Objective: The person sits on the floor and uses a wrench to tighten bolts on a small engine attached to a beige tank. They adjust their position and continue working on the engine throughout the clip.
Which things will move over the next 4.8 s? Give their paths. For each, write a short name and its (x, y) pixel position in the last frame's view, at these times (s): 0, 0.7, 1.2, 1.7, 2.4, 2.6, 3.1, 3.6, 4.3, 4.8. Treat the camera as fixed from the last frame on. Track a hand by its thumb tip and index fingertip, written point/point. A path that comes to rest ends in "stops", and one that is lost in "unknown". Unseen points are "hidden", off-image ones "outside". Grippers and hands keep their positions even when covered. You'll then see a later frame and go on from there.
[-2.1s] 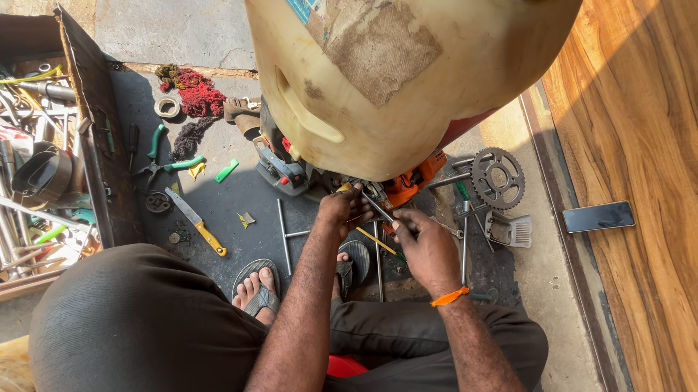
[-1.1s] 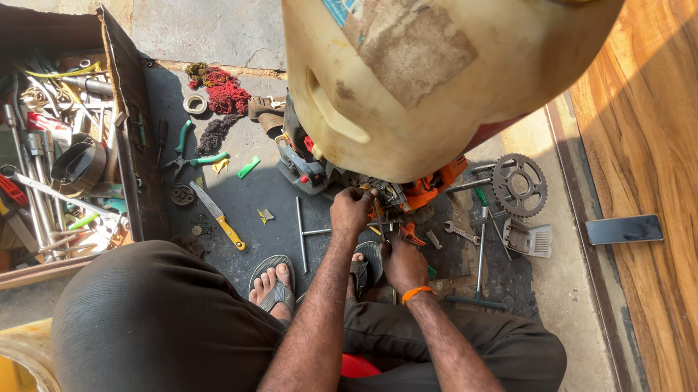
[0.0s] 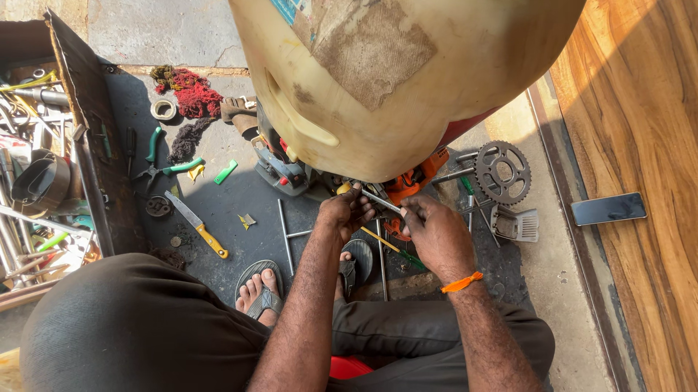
slim silver wrench: (386, 205) (382, 202) (356, 227) (364, 225) (382, 206) (382, 207) (370, 223) (367, 221) (380, 219) hidden
left hand: (356, 184)/(364, 192) (357, 185)/(361, 196) (365, 190)/(356, 198) (346, 184)/(345, 194) (357, 178)/(361, 185) (360, 179)/(364, 189) (367, 188)/(355, 191) (360, 186)/(347, 181) (363, 183)/(363, 193) (365, 191)/(354, 182)
right hand: (404, 213)/(403, 207) (397, 212)/(403, 214) (353, 231)/(359, 238) (369, 241)/(371, 240) (392, 221)/(392, 217) (395, 221)/(396, 216) (367, 236)/(374, 237) (367, 235)/(370, 231) (389, 237)/(393, 241) (349, 237)/(358, 236)

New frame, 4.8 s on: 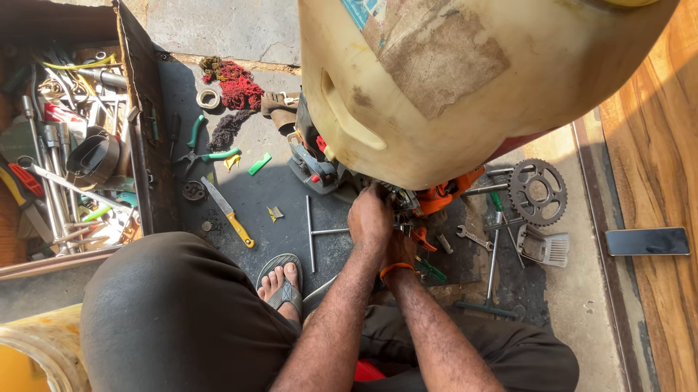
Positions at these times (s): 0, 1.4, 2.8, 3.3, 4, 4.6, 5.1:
slim silver wrench: hidden (407, 220) (404, 219) (408, 214) (399, 231) (396, 227) (393, 225)
left hand: (393, 196)/(383, 186) (386, 189)/(389, 198) (384, 187)/(385, 193) (385, 189)/(390, 198) (389, 199)/(380, 200) (386, 196)/(378, 191) (382, 188)/(378, 195)
right hand: (370, 240)/(379, 240) (416, 240)/(424, 240) (411, 235)/(413, 235) (418, 231)/(422, 226) (386, 253)/(408, 241) (353, 246)/(367, 219) (395, 247)/(393, 244)

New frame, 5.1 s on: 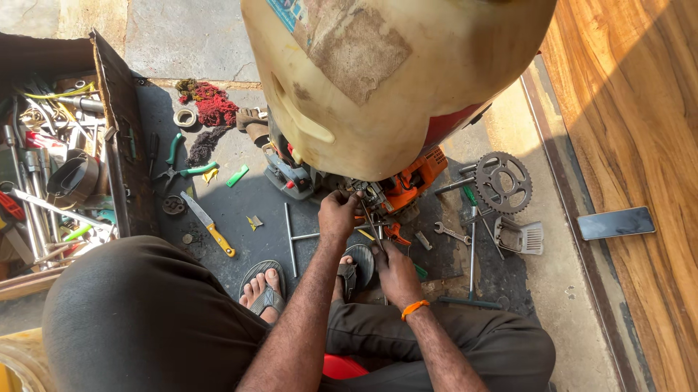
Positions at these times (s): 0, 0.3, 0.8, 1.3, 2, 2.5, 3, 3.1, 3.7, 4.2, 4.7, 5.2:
slim silver wrench: (373, 228) (379, 222) (387, 213) (382, 218) (375, 229) (366, 233) (362, 231) (365, 232) (388, 228) (396, 225) (391, 228) (383, 239)
left hand: (359, 193)/(357, 200) (359, 190)/(361, 200) (361, 189)/(365, 202) (361, 195)/(363, 204) (363, 201)/(361, 208) (362, 207)/(355, 206) (362, 195)/(354, 189) (360, 196)/(352, 196) (371, 200)/(373, 208) (376, 202)/(378, 210) (375, 203)/(377, 213) (374, 209)/(369, 217)
right hand: (376, 249)/(375, 247) (387, 238)/(388, 237) (401, 225)/(406, 221) (389, 232)/(401, 236) (378, 244)/(381, 251) (358, 250)/(372, 238) (360, 242)/(367, 231) (367, 246)/(368, 242) (402, 250)/(400, 235) (411, 248)/(411, 236) (400, 241)/(407, 246) (381, 248)/(378, 257)

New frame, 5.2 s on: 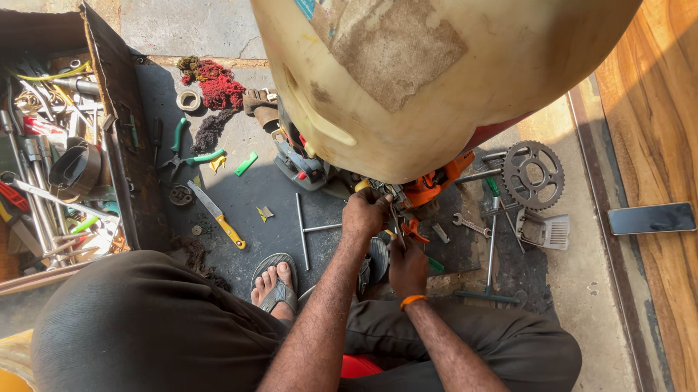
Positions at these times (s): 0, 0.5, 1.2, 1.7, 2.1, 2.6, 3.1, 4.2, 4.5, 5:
slim silver wrench: (397, 228) (396, 223) (393, 217) (408, 214) (409, 211) (410, 212) (410, 217) (390, 225) (384, 221) (376, 243)
left hand: (389, 198)/(384, 206) (386, 198)/(378, 189) (376, 188)/(374, 193) (384, 191)/(386, 197) (387, 190)/(392, 196) (380, 196)/(392, 197) (392, 195)/(394, 203) (384, 207)/(376, 201) (384, 201)/(376, 195) (357, 185)/(358, 190)
right hand: (395, 238)/(392, 245) (361, 224)/(360, 235) (398, 237)/(400, 227) (421, 232)/(422, 221) (423, 225)/(426, 223) (425, 226)/(428, 229) (415, 228)/(424, 234) (387, 234)/(390, 235) (379, 232)/(387, 229) (373, 246)/(370, 242)

